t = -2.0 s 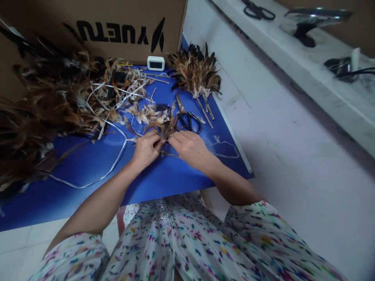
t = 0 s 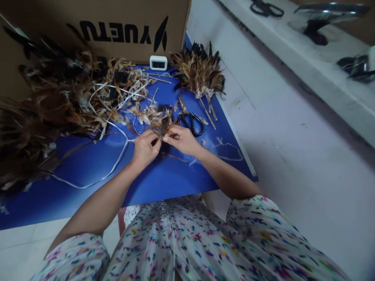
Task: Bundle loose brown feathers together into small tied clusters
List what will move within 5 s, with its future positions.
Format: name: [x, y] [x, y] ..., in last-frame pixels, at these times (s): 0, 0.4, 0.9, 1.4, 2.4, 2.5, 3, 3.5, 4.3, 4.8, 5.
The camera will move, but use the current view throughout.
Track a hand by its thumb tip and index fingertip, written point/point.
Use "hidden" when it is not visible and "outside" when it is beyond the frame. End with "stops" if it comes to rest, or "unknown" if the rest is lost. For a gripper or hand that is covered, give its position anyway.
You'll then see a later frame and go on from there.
small brown feather bundle: [162, 130] [164, 132] [168, 130] [168, 129] [166, 137] [166, 138] [165, 141] [166, 142] [168, 144] [169, 146] [170, 146]
left hand: [160, 138]/[160, 143] [162, 140]/[160, 147] [160, 133]/[160, 137] [167, 136]/[164, 142] [164, 138]/[162, 139] [164, 136]/[161, 138] [167, 136]/[162, 138] [169, 138]/[163, 138] [169, 142]/[166, 141] [169, 144]/[168, 144] [170, 144]/[169, 144]

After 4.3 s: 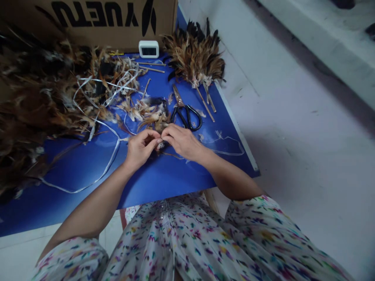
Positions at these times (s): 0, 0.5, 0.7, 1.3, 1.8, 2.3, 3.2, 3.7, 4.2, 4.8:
small brown feather bundle: [161, 142] [163, 144] [163, 144] [161, 143] [161, 145] [162, 145] [163, 147] [165, 148] [166, 150] [163, 146]
left hand: [162, 140]/[159, 139] [162, 142]/[162, 142] [164, 142]/[162, 142] [161, 139]/[158, 139] [163, 140]/[158, 141] [163, 141]/[160, 143] [165, 144]/[160, 145] [166, 146]/[162, 147] [169, 148]/[164, 150] [166, 144]/[161, 144]
right hand: [163, 137]/[163, 141] [163, 139]/[162, 143] [164, 139]/[162, 143] [164, 138]/[160, 134] [163, 139]/[162, 141] [163, 139]/[163, 139] [164, 142]/[167, 142] [163, 143]/[161, 143] [164, 146]/[163, 146] [162, 141]/[164, 141]

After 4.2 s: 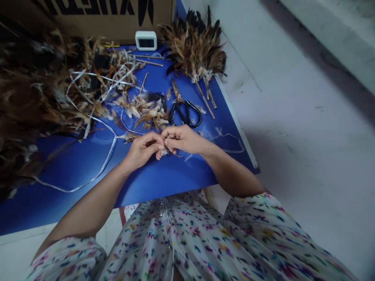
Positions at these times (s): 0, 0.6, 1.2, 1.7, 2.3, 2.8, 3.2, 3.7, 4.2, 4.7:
small brown feather bundle: [165, 148] [161, 143] [159, 138] stops
left hand: [167, 146]/[162, 147] [164, 142]/[159, 142] [162, 138]/[156, 138] [162, 138]/[155, 137] [163, 139]/[155, 137] [163, 139]/[155, 137] [162, 139]/[154, 136] [162, 138]/[153, 134] [161, 137]/[151, 133] [160, 139]/[150, 129]
right hand: [163, 143]/[162, 144] [160, 138]/[162, 138] [157, 142]/[162, 138] [157, 142]/[162, 137] [157, 142]/[162, 136] [157, 143]/[163, 139] [156, 142]/[162, 136] [158, 140]/[163, 138] stops

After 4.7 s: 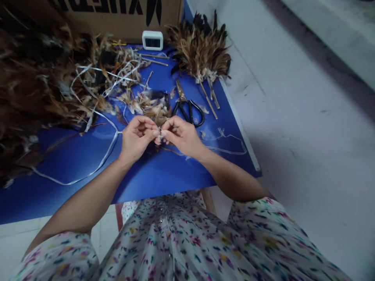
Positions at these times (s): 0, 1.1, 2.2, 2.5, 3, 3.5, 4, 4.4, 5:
left hand: [162, 134]/[152, 125] [160, 132]/[152, 126] [163, 136]/[153, 125] [163, 137]/[154, 125] [164, 136]/[153, 127] [163, 136]/[154, 126] [164, 138]/[156, 127] [164, 140]/[157, 127] [165, 142]/[158, 130]
right hand: [159, 133]/[164, 132] [159, 133]/[165, 132] [157, 136]/[158, 135] [159, 133]/[160, 132] [161, 133]/[165, 123] [160, 134]/[172, 124] [161, 137]/[168, 133] [160, 142]/[162, 130] [159, 140]/[163, 138]

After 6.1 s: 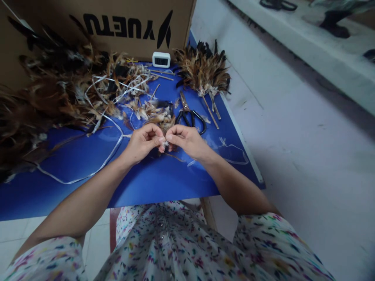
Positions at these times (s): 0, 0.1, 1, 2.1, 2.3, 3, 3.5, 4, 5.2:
small brown feather bundle: [166, 141] [166, 141] [166, 140] [164, 139] [163, 139] [164, 141] [167, 146] [169, 146] [174, 137]
left hand: [168, 140]/[161, 138] [168, 139]/[161, 137] [165, 142]/[159, 138] [170, 139]/[155, 135] [169, 138]/[155, 135] [169, 139]/[154, 132] [164, 137]/[154, 134] [164, 137]/[153, 132] [168, 135]/[149, 129]
right hand: [164, 137]/[168, 140] [164, 136]/[168, 139] [166, 143]/[162, 144] [166, 139]/[166, 140] [166, 139]/[167, 141] [165, 138]/[165, 138] [164, 137]/[166, 136] [163, 136]/[165, 138] [174, 134]/[172, 139]

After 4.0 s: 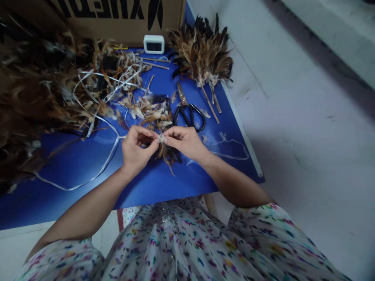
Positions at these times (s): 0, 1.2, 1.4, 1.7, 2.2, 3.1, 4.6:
small brown feather bundle: [167, 149] [172, 140] [172, 140] [172, 140] [170, 140] [172, 138] [171, 131]
left hand: [161, 139]/[148, 136] [165, 138]/[144, 132] [165, 138]/[143, 133] [165, 139]/[142, 133] [163, 139]/[142, 133] [162, 137]/[159, 129] outside
right hand: [160, 139]/[163, 140] [171, 136]/[169, 142] [172, 137]/[169, 142] [173, 137]/[169, 143] [175, 137]/[170, 141] [171, 137]/[170, 140] [170, 132]/[168, 131]

